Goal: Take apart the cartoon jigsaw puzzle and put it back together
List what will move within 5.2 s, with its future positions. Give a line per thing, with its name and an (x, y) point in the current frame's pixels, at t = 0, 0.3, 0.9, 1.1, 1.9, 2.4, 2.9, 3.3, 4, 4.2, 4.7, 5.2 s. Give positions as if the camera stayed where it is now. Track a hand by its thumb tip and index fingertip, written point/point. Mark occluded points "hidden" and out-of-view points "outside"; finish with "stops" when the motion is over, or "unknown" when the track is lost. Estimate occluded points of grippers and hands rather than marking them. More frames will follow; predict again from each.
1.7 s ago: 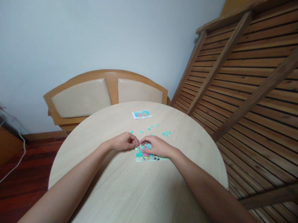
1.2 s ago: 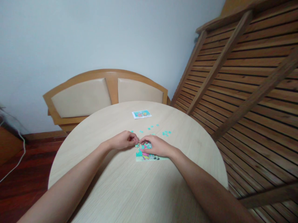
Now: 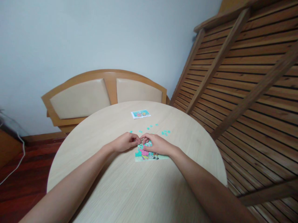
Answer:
left hand: (141, 143)/(141, 146) (142, 141)/(142, 142) (147, 155)/(152, 145) (147, 156)/(152, 148) (147, 155)/(152, 147) (147, 155)/(152, 147) (147, 155)/(152, 147) (147, 155)/(151, 147) (147, 155)/(151, 147) (147, 155)/(151, 148) (147, 155)/(151, 147) (146, 150)/(150, 142)
right hand: (144, 149)/(140, 140) (143, 144)/(140, 137) (154, 136)/(152, 133) (156, 136)/(153, 132) (153, 139)/(153, 139) (152, 139)/(151, 139) (154, 138)/(152, 138) (155, 138)/(153, 137) (155, 138)/(153, 137) stops

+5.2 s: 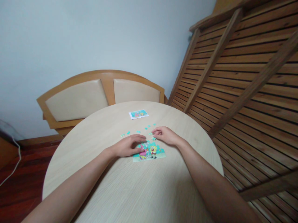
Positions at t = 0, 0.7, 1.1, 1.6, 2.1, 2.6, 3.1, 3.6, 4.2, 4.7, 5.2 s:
turquoise patterned puzzle piece: (123, 136) (123, 136) (123, 136) (123, 136) (123, 136) (123, 136) (123, 136) (123, 136) (124, 136) (126, 137) (133, 138)
left hand: (143, 150)/(148, 142) (132, 144)/(133, 143) (132, 144)/(134, 143) (133, 145)/(133, 144) (133, 145)/(134, 144) (134, 145)/(137, 144) (133, 145)/(136, 146) (121, 134)/(122, 134) (123, 138)/(123, 137) (124, 138)/(124, 141) (130, 137)/(131, 139)
right hand: (153, 137)/(152, 134) (138, 139)/(136, 134) (139, 138)/(136, 133) (138, 139)/(135, 133) (138, 140)/(134, 132) (143, 143)/(140, 137) (142, 146)/(140, 142) (156, 132)/(153, 130) (165, 131)/(163, 129) (146, 141)/(144, 139) (142, 141)/(139, 137)

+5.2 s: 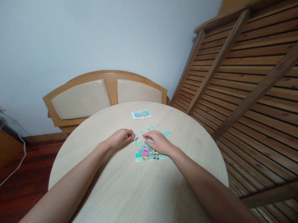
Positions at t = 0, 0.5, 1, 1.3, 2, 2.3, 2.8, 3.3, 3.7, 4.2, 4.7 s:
turquoise patterned puzzle piece: (136, 138) (142, 137) (142, 139) (143, 142) stops
left hand: (133, 137)/(133, 139) (141, 138)/(141, 137) (142, 137)/(143, 138) (141, 142)/(143, 143) (142, 141)/(144, 142) (141, 141)/(143, 143) (141, 141)/(143, 143) (138, 141)/(140, 142) (138, 142)/(140, 143) (140, 142)/(142, 141) (140, 145)/(142, 142)
right hand: (145, 142)/(142, 137) (144, 138)/(142, 136) (144, 141)/(143, 140) (146, 143)/(143, 140) (147, 145)/(144, 144) (147, 145)/(143, 143) (146, 144)/(142, 143) (145, 144)/(141, 144) (145, 145)/(141, 146) (166, 129)/(164, 129) (167, 137)/(164, 137)

